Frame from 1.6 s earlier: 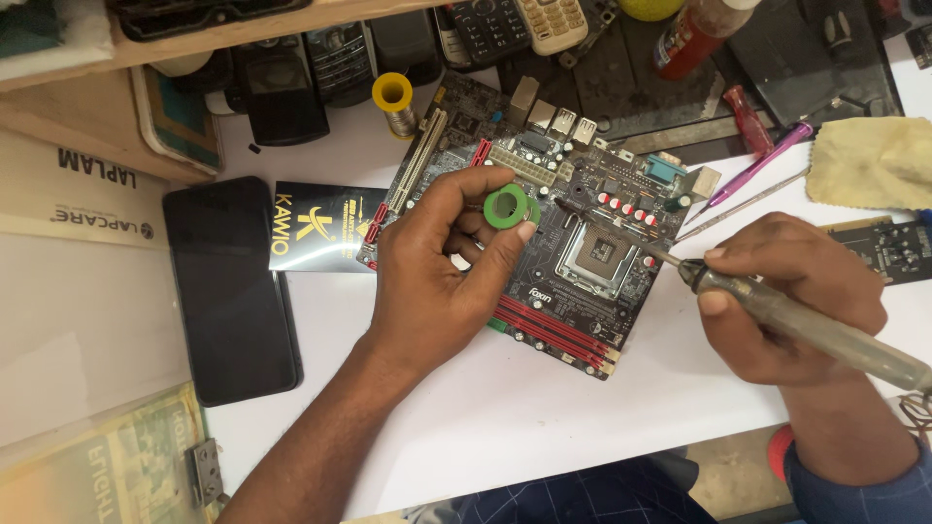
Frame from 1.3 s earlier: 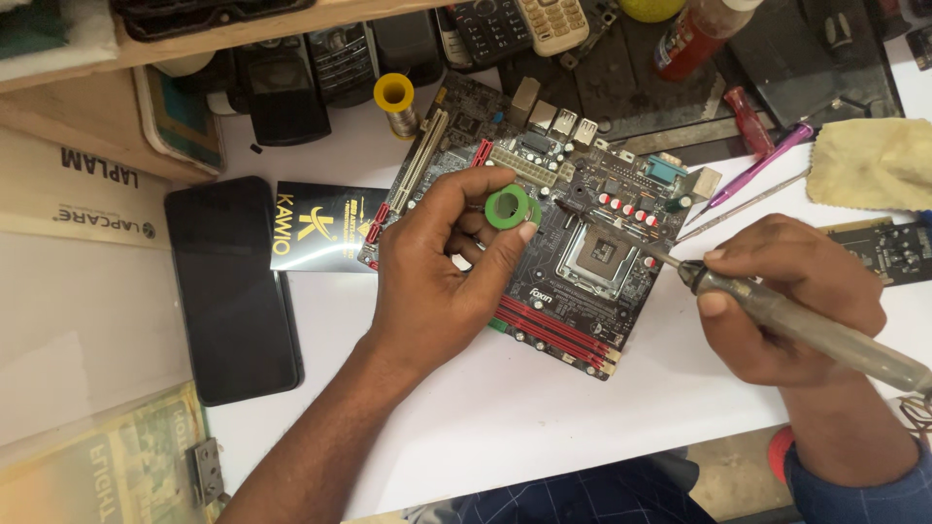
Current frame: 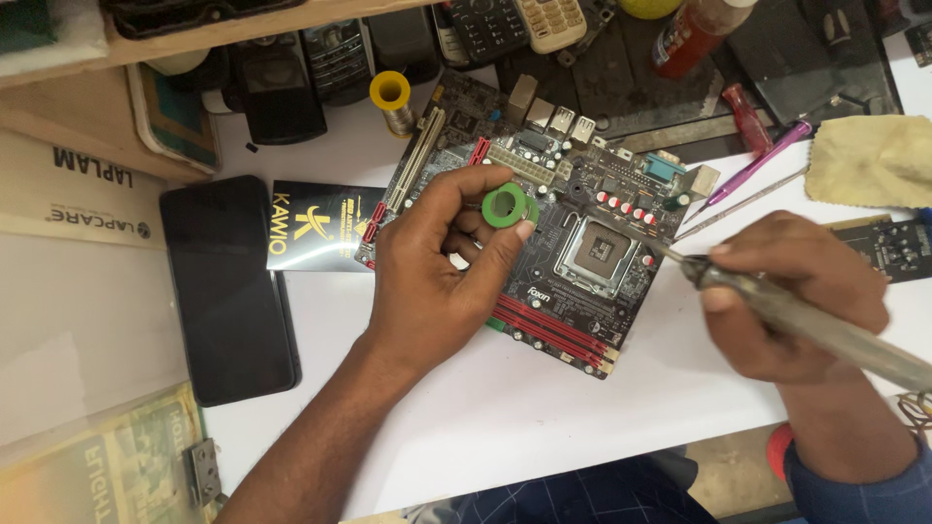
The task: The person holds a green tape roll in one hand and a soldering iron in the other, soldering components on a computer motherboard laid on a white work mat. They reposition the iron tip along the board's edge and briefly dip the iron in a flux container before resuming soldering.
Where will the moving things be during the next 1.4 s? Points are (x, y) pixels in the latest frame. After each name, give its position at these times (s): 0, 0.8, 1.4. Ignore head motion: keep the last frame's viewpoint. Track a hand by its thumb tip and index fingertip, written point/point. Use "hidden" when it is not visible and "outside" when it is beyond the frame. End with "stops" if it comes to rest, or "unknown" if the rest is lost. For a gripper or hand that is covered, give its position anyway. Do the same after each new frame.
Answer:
soldering iron: (757, 295) (807, 248) (805, 246)
right hand: (715, 276)/(741, 249) (773, 230)/(804, 211) (784, 233)/(807, 210)

